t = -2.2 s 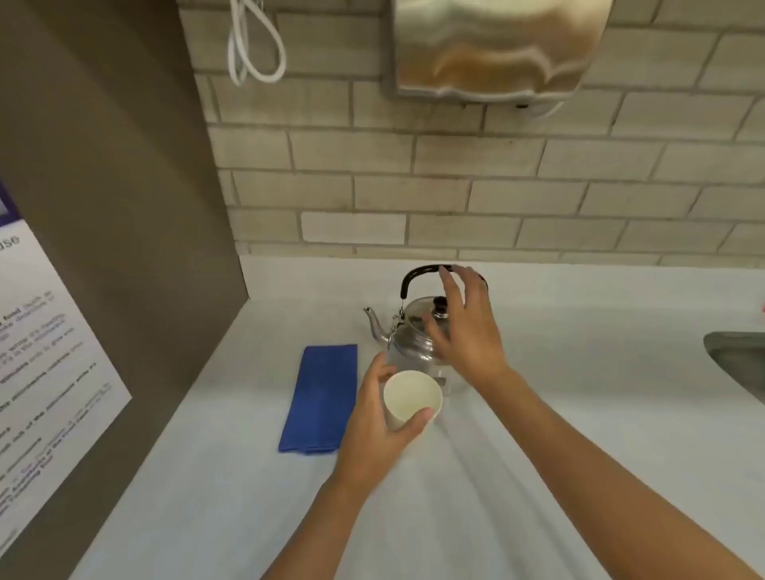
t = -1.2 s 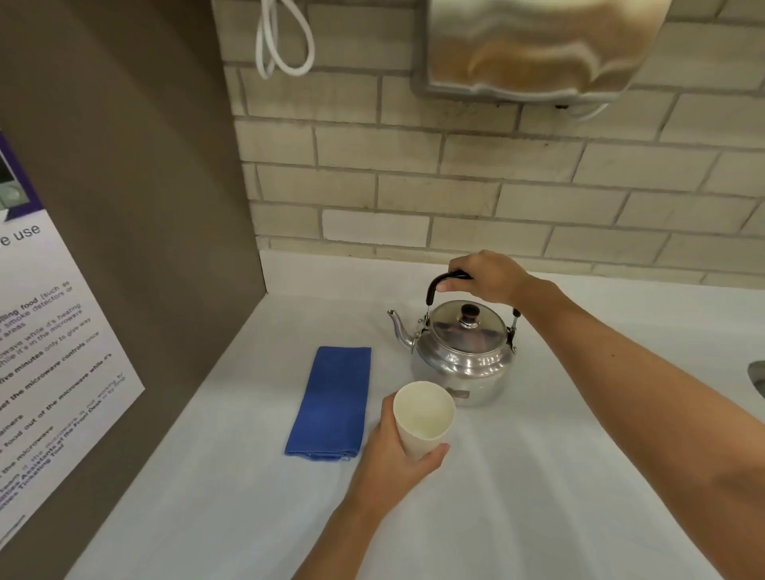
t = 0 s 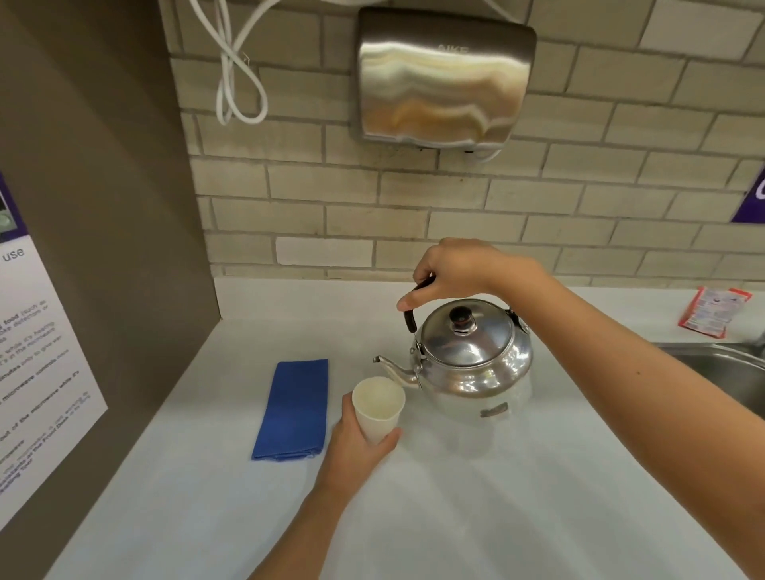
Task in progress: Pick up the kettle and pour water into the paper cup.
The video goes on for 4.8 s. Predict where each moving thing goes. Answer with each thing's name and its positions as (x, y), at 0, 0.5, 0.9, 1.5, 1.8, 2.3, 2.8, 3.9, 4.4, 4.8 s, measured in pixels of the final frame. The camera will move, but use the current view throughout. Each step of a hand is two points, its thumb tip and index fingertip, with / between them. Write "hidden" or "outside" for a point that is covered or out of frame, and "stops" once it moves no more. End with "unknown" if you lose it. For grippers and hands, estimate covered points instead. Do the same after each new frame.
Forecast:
silver kettle with black handle: (473, 359) (490, 359) (493, 357) (494, 358) (496, 359) (504, 359) stops
right hand: (394, 305)/(445, 285) (396, 316)/(439, 294) (398, 315)/(441, 292) (396, 320)/(438, 296) (395, 319)/(440, 295) (401, 321)/(445, 295) (401, 323)/(444, 297) (399, 325)/(430, 297) (402, 321)/(442, 293) (401, 319)/(439, 294)

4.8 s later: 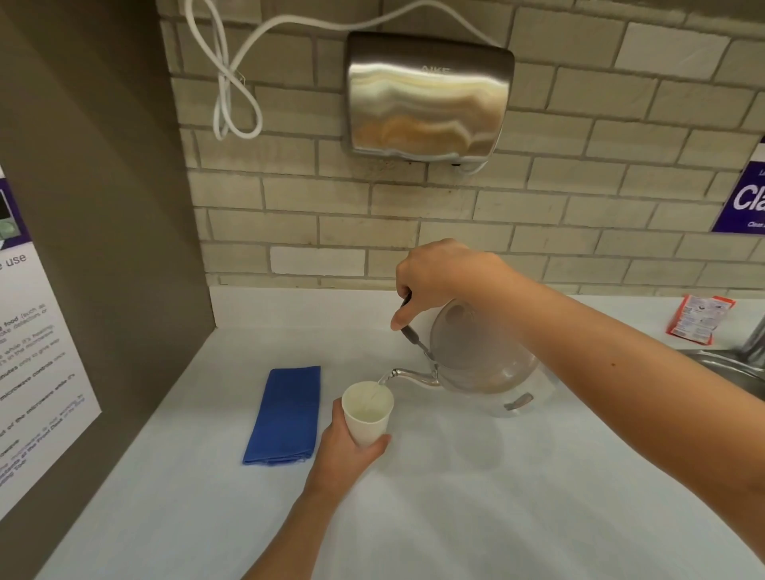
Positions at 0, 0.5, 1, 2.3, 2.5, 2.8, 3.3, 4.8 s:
right hand: (388, 323)/(424, 298) (386, 322)/(424, 297) (385, 324)/(420, 299) (380, 328)/(409, 301) (379, 331)/(407, 302) (381, 331)/(413, 303) (380, 332)/(413, 305) (376, 339)/(405, 308)

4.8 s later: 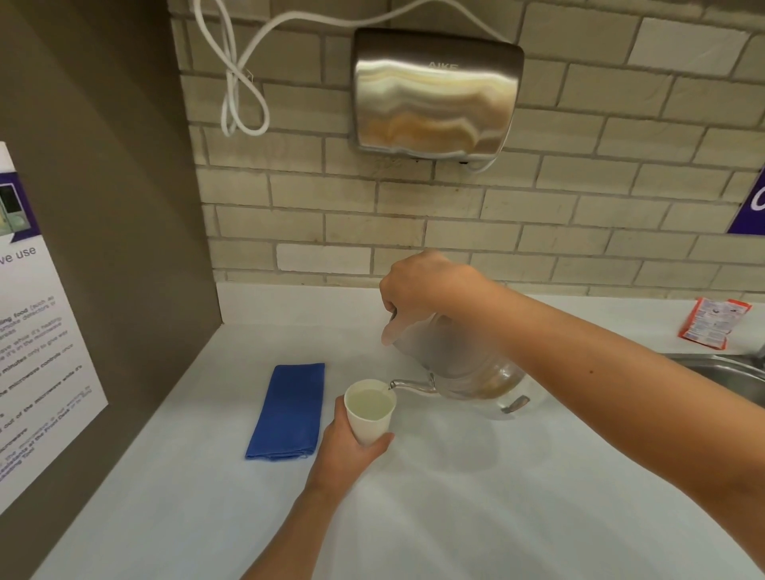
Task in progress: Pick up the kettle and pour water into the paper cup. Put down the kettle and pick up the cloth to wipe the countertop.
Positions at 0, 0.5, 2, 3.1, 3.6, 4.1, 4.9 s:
silver kettle with black handle: (477, 360) (473, 362) (423, 354) (398, 365) stops
left hand: (397, 436)/(360, 394) (398, 435)/(360, 392) (397, 434)/(365, 393) (397, 435)/(364, 393) (397, 436)/(364, 392) (367, 464)/(343, 417) (313, 396)/(295, 375)
right hand: (379, 336)/(408, 306) (375, 338)/(409, 310) (385, 288)/(427, 290) (364, 300)/(401, 302) (379, 293)/(388, 285) (405, 462)/(414, 430) (391, 498)/(407, 458)

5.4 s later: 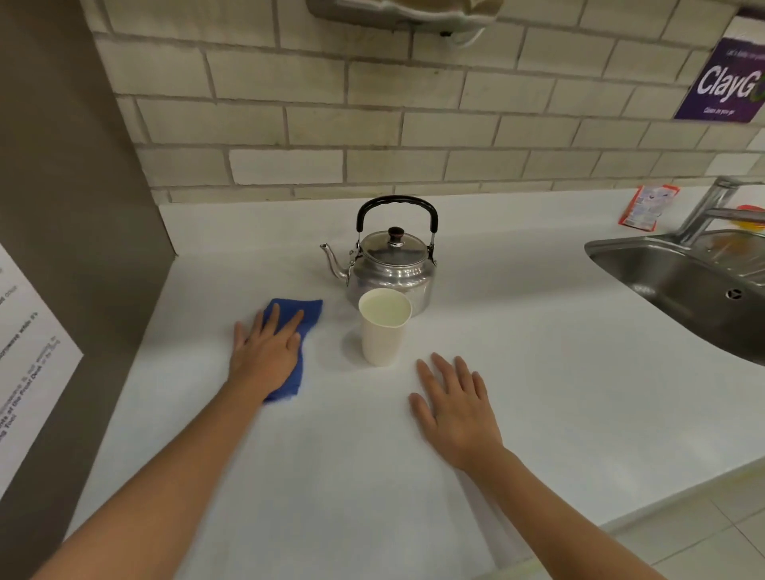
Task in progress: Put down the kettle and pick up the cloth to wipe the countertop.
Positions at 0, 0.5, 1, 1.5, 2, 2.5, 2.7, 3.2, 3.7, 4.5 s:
folded blue cloth: (280, 347) (279, 379) (287, 407) (277, 417) (292, 430) (307, 442) (340, 443) (346, 442) (410, 452) (473, 387)
left hand: (292, 332)/(295, 308) (301, 365)/(306, 336) (313, 387)/(317, 353) (302, 395)/(298, 360) (313, 404)/(300, 368) (327, 415)/(316, 377) (361, 412)/(342, 375) (363, 410)/(340, 376) (307, 397)/(296, 374) (319, 409)/(303, 378)
right hand: (415, 394)/(421, 358) (414, 393)/(420, 357) (417, 393)/(422, 358) (416, 394)/(422, 358) (426, 400)/(421, 363) (429, 400)/(424, 363) (429, 400)/(424, 363) (432, 397)/(425, 363) (385, 437)/(370, 402) (445, 386)/(435, 350)

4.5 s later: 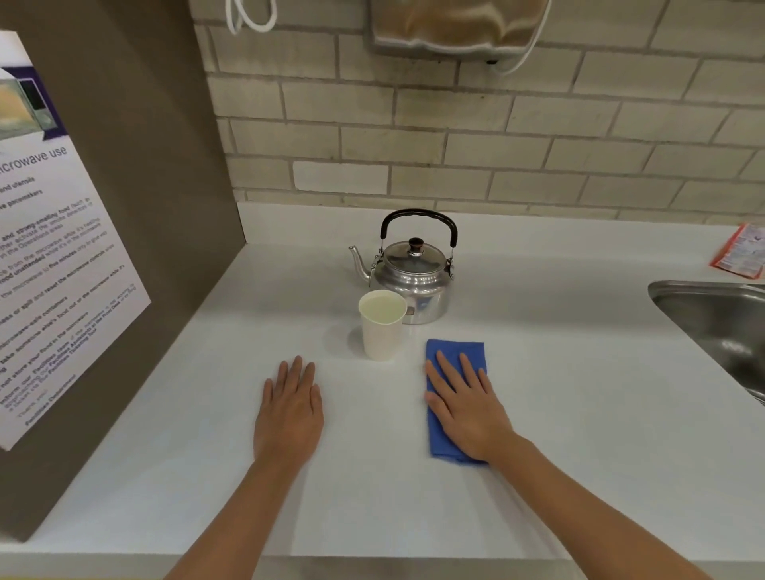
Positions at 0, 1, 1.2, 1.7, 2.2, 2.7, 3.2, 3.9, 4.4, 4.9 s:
folded blue cloth: (458, 398) (445, 392) (494, 377) (497, 369) (510, 363) (496, 385) (490, 401) (453, 422) (374, 445) (297, 398)
left hand: (309, 382)/(305, 355) (310, 382)/(306, 353) (310, 382)/(306, 354) (310, 382)/(306, 355) (310, 383)/(306, 355) (311, 384)/(306, 357) (309, 386)/(305, 358) (309, 395)/(304, 368) (346, 388)/(342, 362) (318, 376)/(307, 344)
right hand: (430, 390)/(431, 356) (423, 386)/(415, 354) (474, 370)/(464, 342) (482, 362)/(471, 337) (493, 351)/(485, 328) (476, 375)/(465, 348) (468, 389)/(458, 362) (427, 403)/(434, 373) (424, 393)/(426, 362) (422, 396)/(421, 365)

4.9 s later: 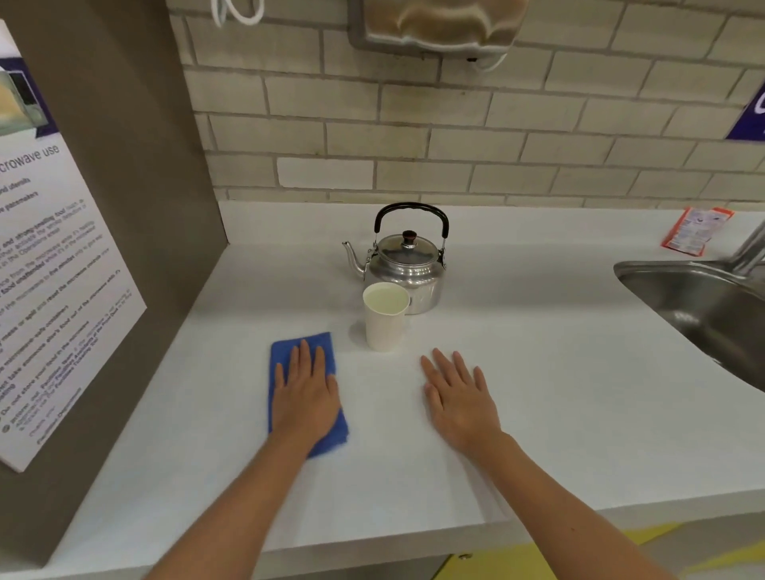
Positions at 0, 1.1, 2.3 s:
folded blue cloth: (306, 395) (273, 384) (318, 330)
left hand: (326, 371)/(311, 341) (295, 365)/(287, 335) (337, 315)/(331, 294)

